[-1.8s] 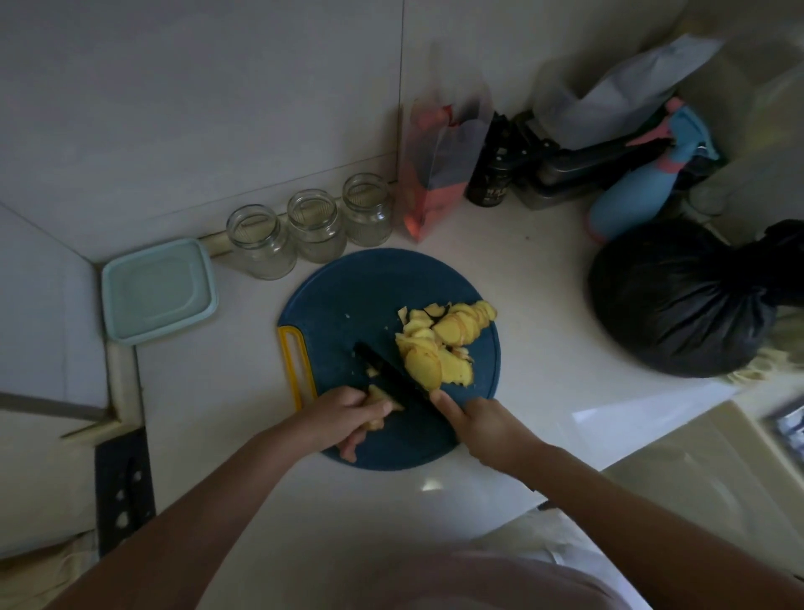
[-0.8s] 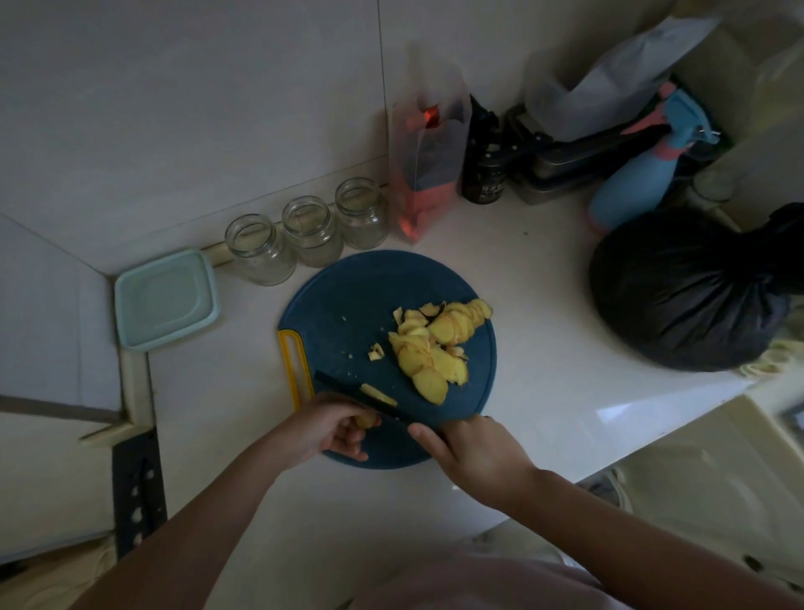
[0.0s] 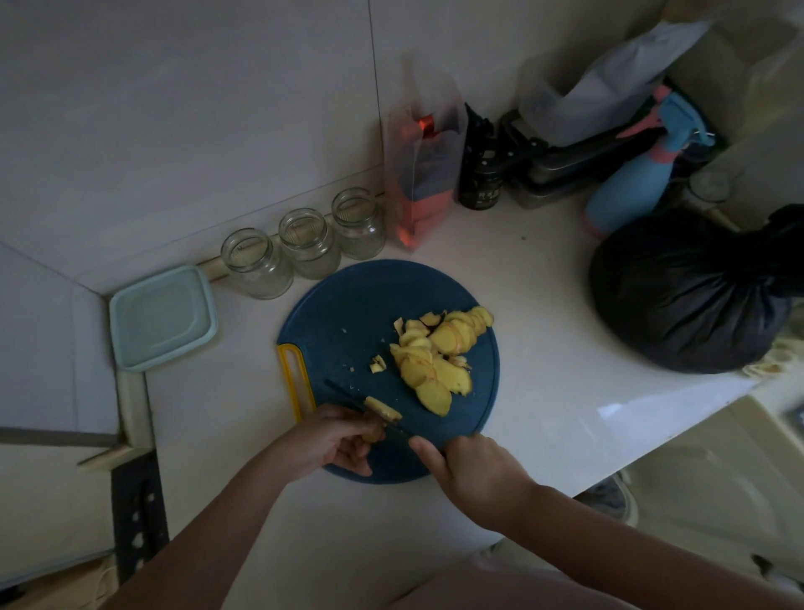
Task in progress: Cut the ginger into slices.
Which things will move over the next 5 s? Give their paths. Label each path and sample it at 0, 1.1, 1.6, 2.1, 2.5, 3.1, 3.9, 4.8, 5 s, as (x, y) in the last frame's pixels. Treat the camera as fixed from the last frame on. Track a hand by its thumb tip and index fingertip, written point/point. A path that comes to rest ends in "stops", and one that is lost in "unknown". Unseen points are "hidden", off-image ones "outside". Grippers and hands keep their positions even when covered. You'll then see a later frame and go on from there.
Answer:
black kitchen knife: (383, 421) (356, 397) (366, 399) (382, 412) (373, 389) (381, 413) (382, 429) (372, 435) (369, 435)
piece of ginger root: (374, 428) (373, 428) (377, 424) (376, 423) (371, 430) (378, 422) (377, 432) (373, 443) (372, 446)
left hand: (377, 426)/(380, 440) (381, 422)/(379, 439) (382, 414)/(380, 441) (381, 411)/(383, 438) (379, 431)/(379, 446) (380, 424)/(379, 420) (375, 436)/(373, 433) (379, 449)/(377, 433) (378, 448)/(372, 436)
right hand: (413, 440)/(455, 480) (372, 408)/(417, 442) (393, 412)/(426, 451) (408, 428)/(444, 469) (398, 401)/(421, 444) (415, 429)/(453, 471) (411, 451)/(457, 492) (399, 455)/(447, 492) (393, 457)/(441, 492)

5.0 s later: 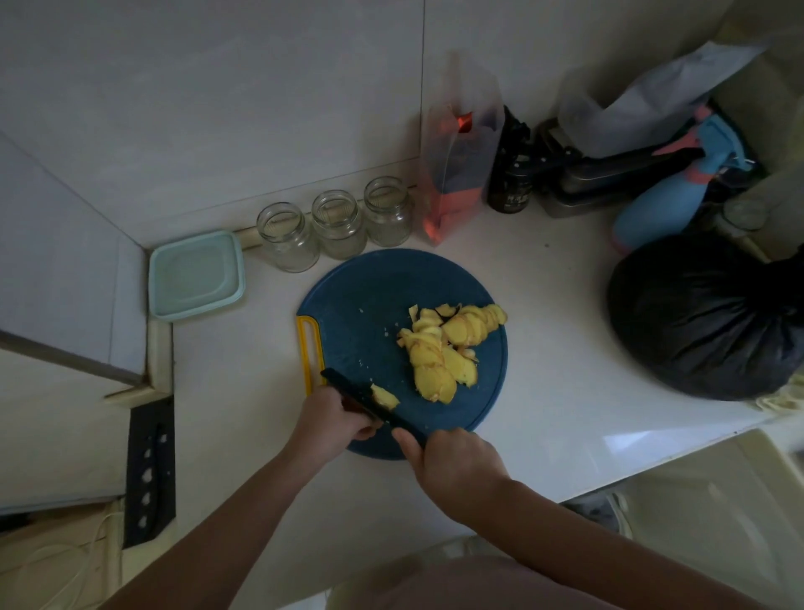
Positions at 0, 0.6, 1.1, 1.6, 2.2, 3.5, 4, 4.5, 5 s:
black kitchen knife: (372, 406) (363, 396) (356, 369) (369, 401) (372, 409) (381, 395) (380, 415) (386, 412) (372, 400)
piece of ginger root: (373, 421) (373, 417) (373, 406) (375, 408) (371, 415) (377, 404) (376, 414) (380, 408) (379, 406)
right hand: (392, 430)/(433, 470) (387, 413)/(401, 430) (384, 380)/(397, 409) (398, 426)/(437, 468) (394, 437)/(431, 482) (404, 413)/(443, 463) (406, 433)/(441, 480) (404, 430)/(437, 485) (393, 414)/(421, 462)

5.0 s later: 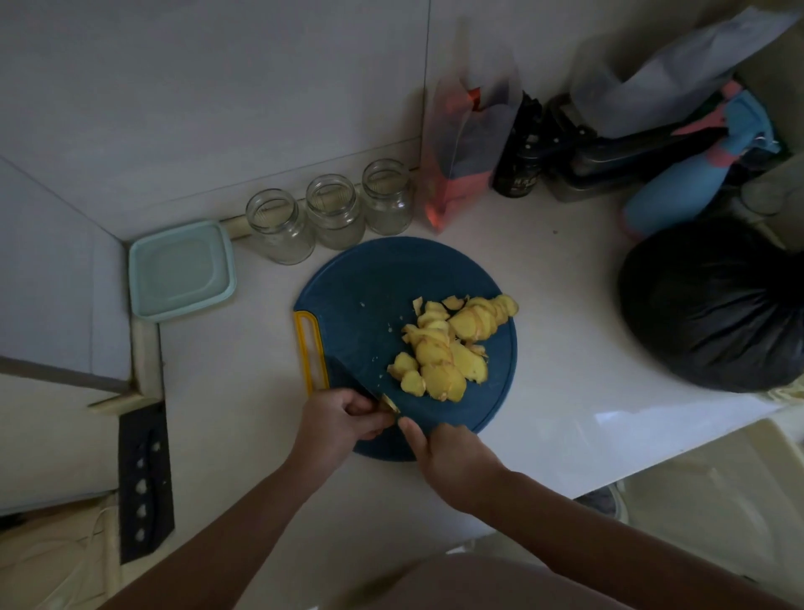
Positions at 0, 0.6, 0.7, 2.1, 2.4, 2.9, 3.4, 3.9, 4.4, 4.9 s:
black kitchen knife: (379, 402) (408, 387) (397, 398) (391, 416) (392, 412) (396, 414) (394, 409) (387, 405) (380, 406) (396, 400)
right hand: (402, 417)/(433, 465) (428, 397)/(453, 455) (418, 413)/(448, 465) (419, 441)/(452, 488) (423, 440)/(450, 478) (425, 439)/(448, 478) (421, 424)/(457, 474) (415, 417)/(458, 466) (407, 415)/(434, 463) (416, 412)/(448, 468)

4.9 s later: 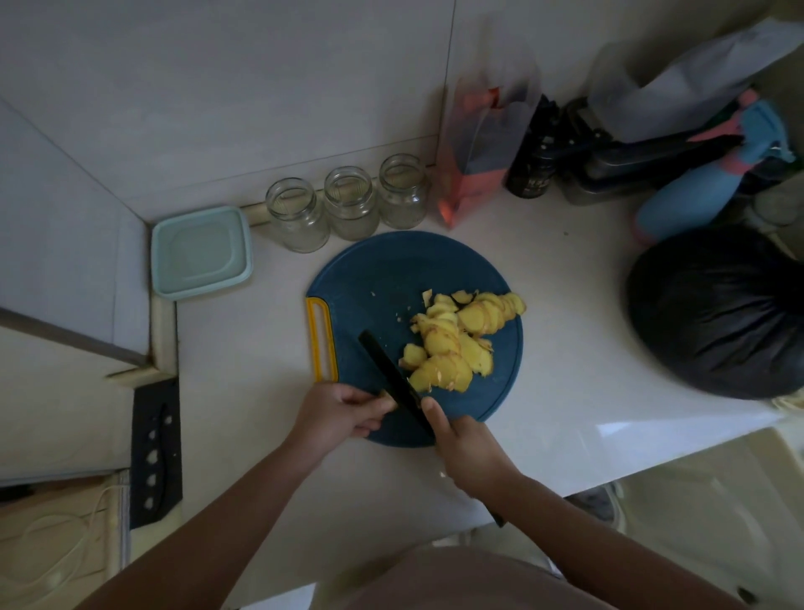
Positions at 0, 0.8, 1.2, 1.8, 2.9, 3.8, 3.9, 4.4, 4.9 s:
black kitchen knife: (402, 386) (397, 397) (395, 399) (393, 396) (412, 392) (399, 400) (398, 400) (392, 401) (389, 400)
right hand: (421, 399)/(450, 455) (426, 413)/(446, 466) (422, 417)/(453, 472) (419, 412)/(444, 464) (430, 404)/(448, 463) (428, 413)/(447, 464) (427, 413)/(446, 464) (420, 420)/(455, 471) (415, 416)/(449, 472)

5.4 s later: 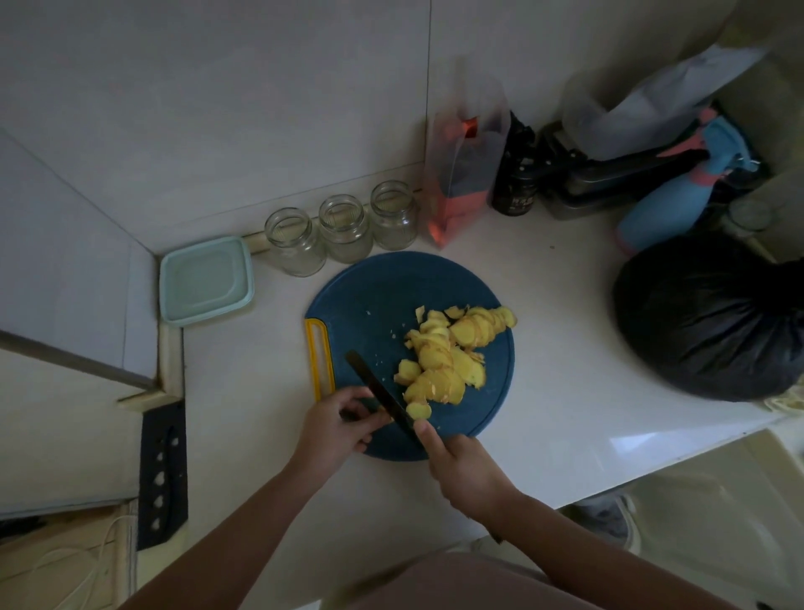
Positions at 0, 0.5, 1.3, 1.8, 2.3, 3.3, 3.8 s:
black kitchen knife: (391, 404) (434, 386) (426, 376) (418, 377) (428, 368) (379, 416) (382, 409)
left hand: (387, 416)/(378, 397) (395, 415)/(384, 439) (377, 402)/(373, 435) (377, 403)/(376, 436) (375, 412)/(373, 441) (379, 422)/(379, 438) (378, 420)/(378, 437)
right hand: (414, 419)/(440, 474) (454, 379)/(471, 437) (451, 397)/(436, 360) (453, 411)/(438, 400) (439, 393)/(447, 399) (410, 438)/(422, 448) (408, 426)/(413, 440)

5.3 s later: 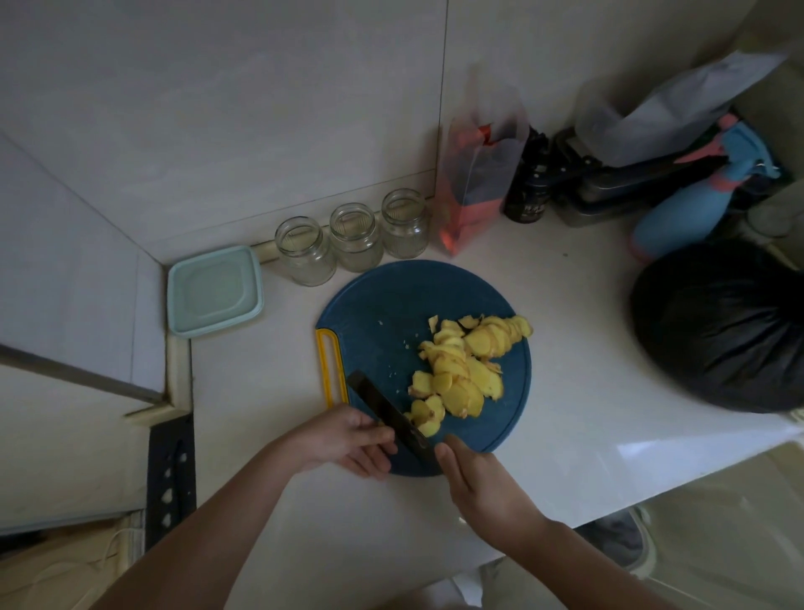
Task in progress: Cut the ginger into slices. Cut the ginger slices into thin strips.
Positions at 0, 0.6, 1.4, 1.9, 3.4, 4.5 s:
black kitchen knife: (403, 429) (402, 430) (402, 440) (438, 437) (513, 354) (485, 361)
left hand: (394, 433)/(395, 452) (394, 435)/(394, 451) (394, 432)/(393, 450) (397, 426)/(395, 450) (452, 450)/(444, 419) (396, 377)/(378, 370)
right hand: (437, 445)/(443, 471) (434, 449)/(433, 472) (432, 458)/(437, 480) (471, 452)/(481, 485) (542, 381)/(564, 379) (507, 392)/(535, 398)

